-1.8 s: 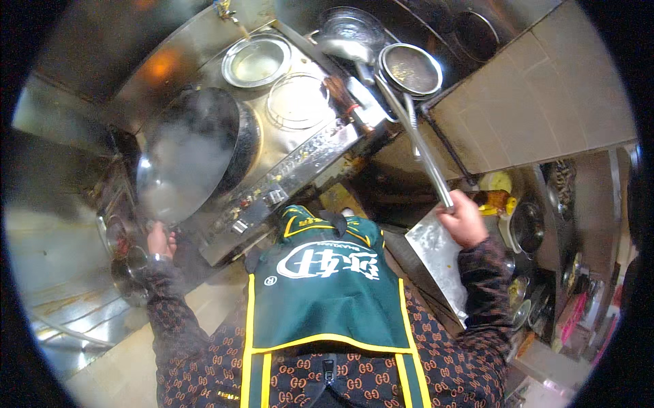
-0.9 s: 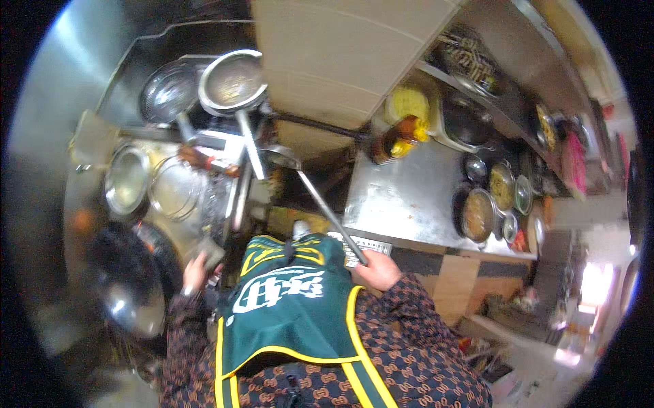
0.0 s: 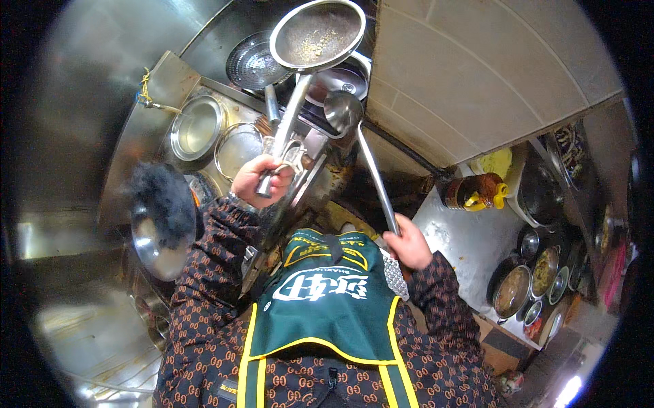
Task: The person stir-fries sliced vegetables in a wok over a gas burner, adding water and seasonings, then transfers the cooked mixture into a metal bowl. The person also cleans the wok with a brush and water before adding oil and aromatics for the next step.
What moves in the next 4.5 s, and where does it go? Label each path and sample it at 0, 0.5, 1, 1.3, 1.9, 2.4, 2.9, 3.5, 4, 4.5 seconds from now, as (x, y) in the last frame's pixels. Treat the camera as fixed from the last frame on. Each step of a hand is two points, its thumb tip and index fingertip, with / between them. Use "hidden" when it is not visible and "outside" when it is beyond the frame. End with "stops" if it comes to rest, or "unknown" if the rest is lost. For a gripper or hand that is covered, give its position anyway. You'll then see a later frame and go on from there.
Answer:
large black wok: (163, 221) (163, 221) (163, 221) (163, 221) (163, 221) (164, 231) (167, 234) (206, 261) (225, 273) (225, 273)
long steel ladle with wooden grip: (368, 156) (352, 108) (365, 107) (361, 117) (280, 176) (193, 252) (197, 250) (258, 285) (377, 361) (445, 327)
round mesh strainer with steel handle: (315, 43) (253, 47) (250, 55) (285, 55) (340, 86) (340, 86) (340, 86) (340, 86) (340, 86) hidden
small grey cloth: (289, 157) (248, 194) (257, 163) (290, 152) (315, 200) (194, 280) (211, 269) (255, 307) (353, 324) (430, 351)
left hand: (274, 160)/(279, 173) (235, 200)/(240, 218) (251, 165)/(255, 168) (281, 145)/(283, 148) (309, 195)/(315, 206) (178, 278)/(193, 274) (204, 267)/(209, 267) (244, 306)/(248, 309) (339, 341)/(343, 328) (433, 353)/(429, 348)
right hand: (386, 237)/(384, 218) (358, 143)/(357, 132) (383, 136)/(375, 128) (388, 150)/(375, 137) (334, 253)/(324, 210) (241, 289)/(224, 261) (252, 289)/(234, 267) (301, 315)/(284, 294) (378, 382)/(372, 365) (514, 324)/(516, 320)

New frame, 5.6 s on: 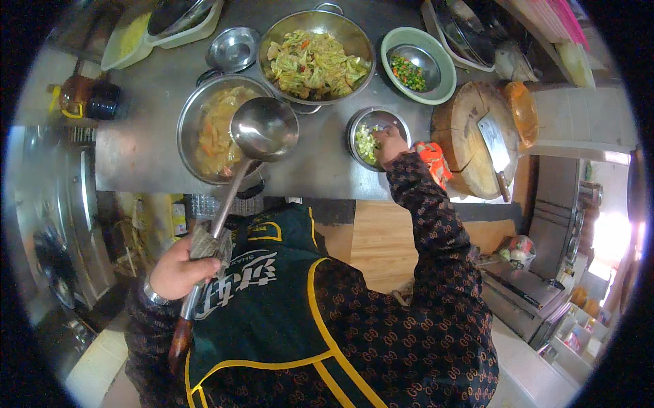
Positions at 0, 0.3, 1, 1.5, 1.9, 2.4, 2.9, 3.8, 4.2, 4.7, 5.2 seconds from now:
large black wok: (53, 270) (53, 270) (53, 270) (53, 270) (53, 270) (53, 270) (53, 270) (31, 261) (38, 252) stops
long steel ladle with wooden grip: (229, 199) (255, 203) (245, 216) (250, 203) (205, 221) (88, 276) (45, 263) (30, 255) (36, 253) (34, 246) (30, 238)
small grey cloth: (209, 245) (235, 240) (229, 243) (233, 230) (197, 248) (95, 286) (65, 277) (46, 264) (54, 251) hidden hidden
pinches of chopped scallion and garlic: (369, 144) (382, 139) (282, 149) (294, 142) (261, 138) (83, 207) (40, 250) stops
left hand: (217, 265)/(215, 260) (243, 262)/(245, 247) (239, 265)/(240, 255) (242, 254)/(245, 243) (202, 276)/(210, 263) (98, 293)/(104, 289) (63, 279)/(65, 271) (44, 260)/(44, 257) (49, 247)/(53, 243) unknown
right hand: (379, 147)/(376, 137) (382, 141)/(382, 137) (372, 124)/(371, 119) (386, 140)/(388, 134) (263, 131)/(257, 124) (95, 281)/(93, 277) (64, 263)/(57, 258) (23, 234)/(25, 237) (32, 237)/(32, 238) (26, 219)/(28, 228) (21, 211)/(22, 219)

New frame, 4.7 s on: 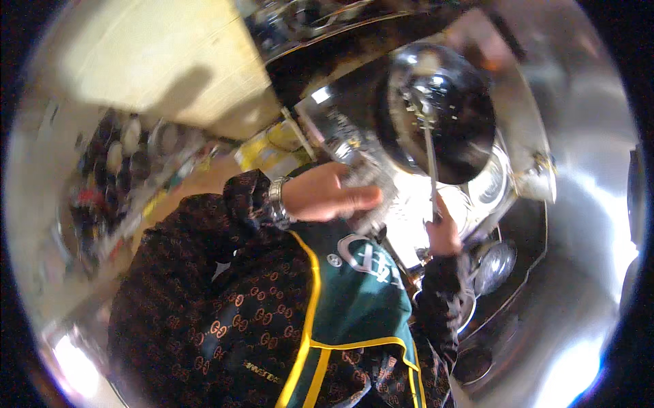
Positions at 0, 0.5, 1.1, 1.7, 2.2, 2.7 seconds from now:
long steel ladle with wooden grip: (429, 151) (443, 163) (443, 163) (422, 36) (340, 11) (345, 10)
small grey cloth: (370, 196) (379, 380) (252, 232) (233, 203) (220, 215) (217, 196)
left hand: (373, 205)/(379, 206) outside/(366, 393) (250, 179)/(249, 179) (239, 207)/(235, 207) (230, 219)/(225, 219) (222, 195)/(222, 203)
right hand: (434, 223)/(440, 194) (454, 228)/(460, 201) (452, 230)/(460, 208) (419, 119)/(432, 99) (335, 34)/(338, 35) (353, 32)/(355, 36)

